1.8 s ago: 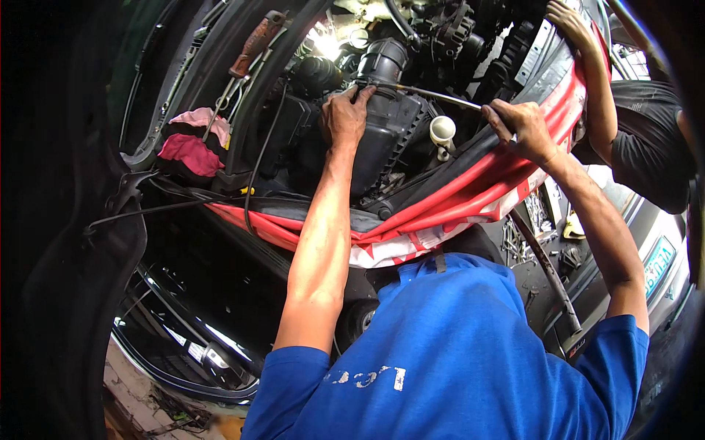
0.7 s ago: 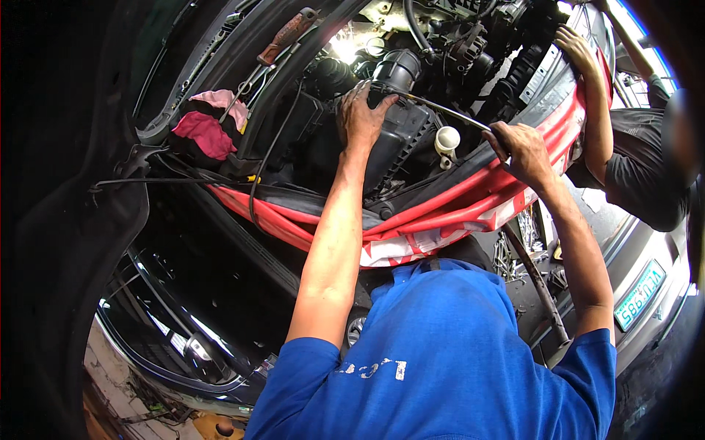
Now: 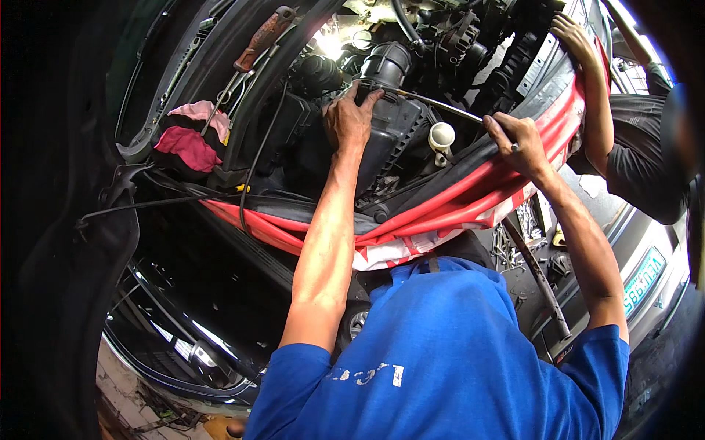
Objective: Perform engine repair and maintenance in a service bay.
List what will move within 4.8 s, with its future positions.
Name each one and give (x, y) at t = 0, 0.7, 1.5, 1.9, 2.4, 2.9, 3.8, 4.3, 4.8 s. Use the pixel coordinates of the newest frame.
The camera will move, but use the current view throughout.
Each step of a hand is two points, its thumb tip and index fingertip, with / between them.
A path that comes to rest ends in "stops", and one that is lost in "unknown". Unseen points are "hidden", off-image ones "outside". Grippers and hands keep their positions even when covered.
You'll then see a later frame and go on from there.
left hand: (382, 92)/(355, 81) (440, 119)/(439, 86) (437, 108)/(439, 96) (441, 108)/(442, 93) (442, 110)/(442, 95) (381, 90)/(346, 81) (380, 95)/(356, 89) stops
right hand: (486, 120)/(495, 132) (492, 140)/(497, 135) (507, 130)/(492, 120) (516, 147)/(499, 115) (515, 145)/(494, 121) (489, 134)/(489, 117) (494, 120)/(502, 132) (494, 119)/(498, 130) (491, 112)/(493, 125)

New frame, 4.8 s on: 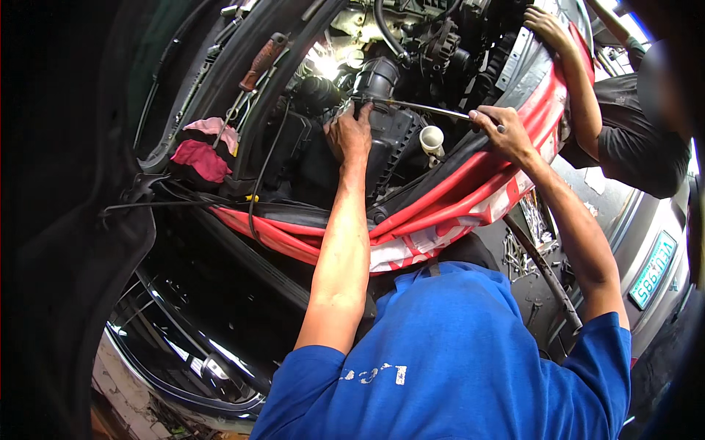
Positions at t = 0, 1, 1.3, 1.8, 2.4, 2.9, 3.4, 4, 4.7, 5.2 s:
metal T-handle socket wrench: (436, 110) (470, 259) (472, 297) hidden hidden hidden hidden hidden hidden hidden
left hand: (371, 105)/(351, 104) (390, 199)/(373, 177) (384, 196)/(364, 172) (395, 204)/(387, 187) (321, 209)/(314, 200) (325, 205)/(321, 197) (308, 102)/(308, 101) (333, 126)/(335, 124) (343, 106)/(335, 121) (321, 123)/(328, 118)
right hand: (472, 110)/(477, 123) (487, 295)/(471, 291) (468, 317)/(459, 311) (513, 298)/(509, 295) (520, 175)/(511, 174) (500, 73)/(502, 67) (504, 64)/(510, 59) (517, 72)/(517, 65) (512, 71)/(513, 64) unknown

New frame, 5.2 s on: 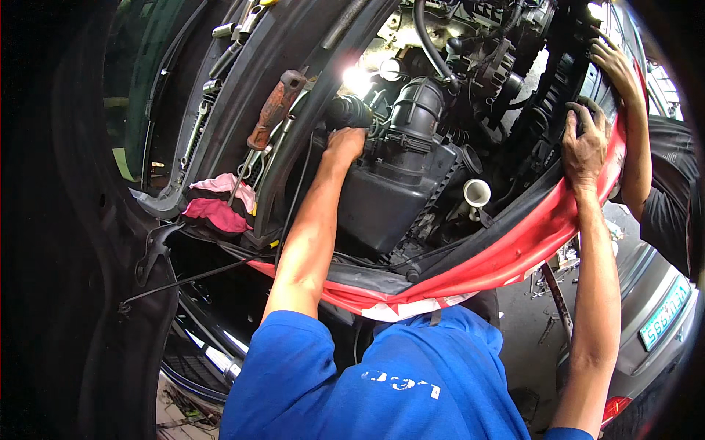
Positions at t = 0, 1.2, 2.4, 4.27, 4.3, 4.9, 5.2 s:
left hand: (352, 142)/(360, 135) (355, 137)/(363, 131) (326, 150)/(321, 126) (364, 135)/(356, 126) (365, 135)/(356, 127) (399, 153)/(350, 129) (396, 154)/(352, 131)

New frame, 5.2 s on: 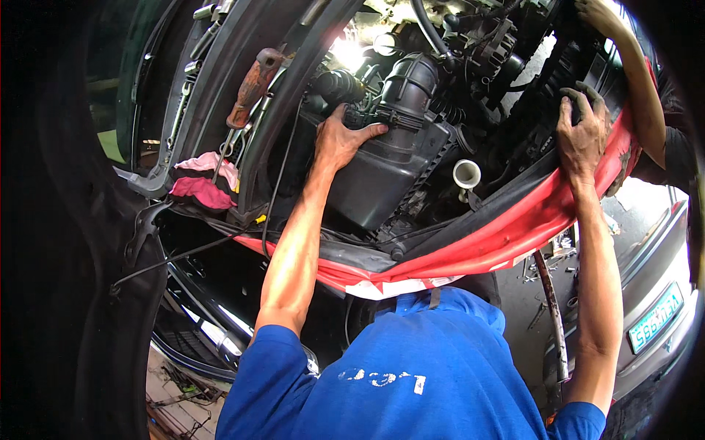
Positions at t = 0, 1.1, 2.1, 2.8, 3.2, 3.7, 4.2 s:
left hand: (386, 129)/(343, 105) (334, 106)/(336, 89) (402, 135)/(365, 117) (334, 128)/(334, 106) (336, 132)/(330, 117) (338, 134)/(331, 119) (342, 128)/(338, 122)
right hand: (566, 99)/(568, 89) (404, 86)/(392, 71) (357, 110)/(353, 107) (537, 115)/(537, 100) (531, 124)/(533, 113) stops

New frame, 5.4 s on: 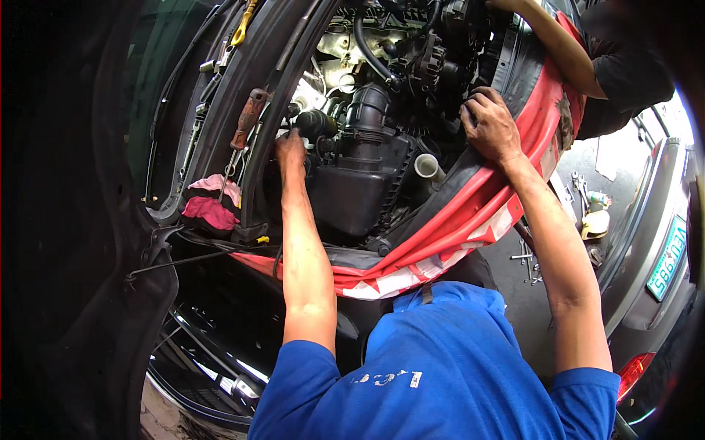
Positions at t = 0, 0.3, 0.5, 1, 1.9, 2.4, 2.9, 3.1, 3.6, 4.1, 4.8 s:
corded work light: (302, 108) (301, 115) (320, 116) (338, 128) (319, 130) stops
black plastic air intake duct: hidden hidden hidden hidden outside outside outside outside outside (459, 7) (487, 58)
left hand: (296, 128)/(294, 130) (303, 131)/(312, 128) (325, 146)/(329, 136) (349, 159)/(339, 148) (368, 140)/(350, 121) (370, 144)/(360, 130) (401, 236)/(390, 221) (387, 233)/(380, 221) (489, 195)/(481, 162) (472, 210)/(479, 183) (420, 212)/(422, 207)
right hand: (464, 107)/(469, 108) (462, 107)/(466, 108) (465, 107)/(469, 107) (463, 107)/(467, 108) (473, 106)/(477, 106) (465, 81)/(466, 74) outside outside unknown

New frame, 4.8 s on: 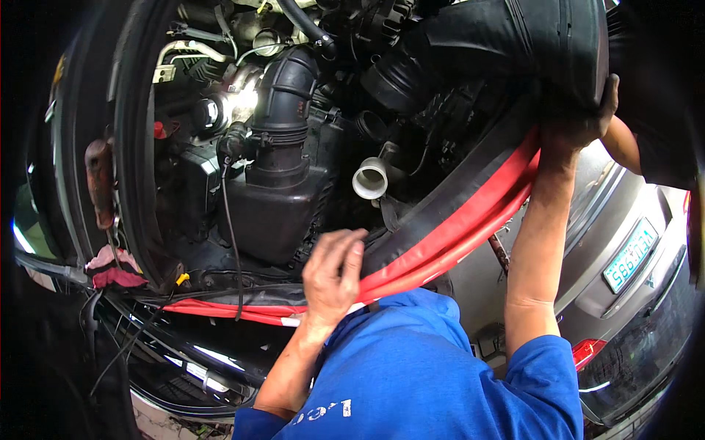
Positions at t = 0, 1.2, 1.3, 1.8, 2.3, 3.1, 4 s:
corded work light: (236, 124) (232, 100) (318, 105) (360, 108) (350, 102) (355, 97) hidden
black plastic air intake duct: (507, 44) (502, 60) (483, 56) (455, 56) (474, 45) (546, 9) outside
left hand: (359, 244)/(362, 234) (212, 152)/(188, 134) (296, 158)/(271, 120) (351, 134)/(353, 107) (346, 126)/(353, 113) (410, 111)/(412, 108) (489, 89)/(482, 103)
right hand: (600, 82)/(599, 60) (576, 60)/(572, 38) (591, 59)/(585, 44) (574, 76)/(589, 65) unknown

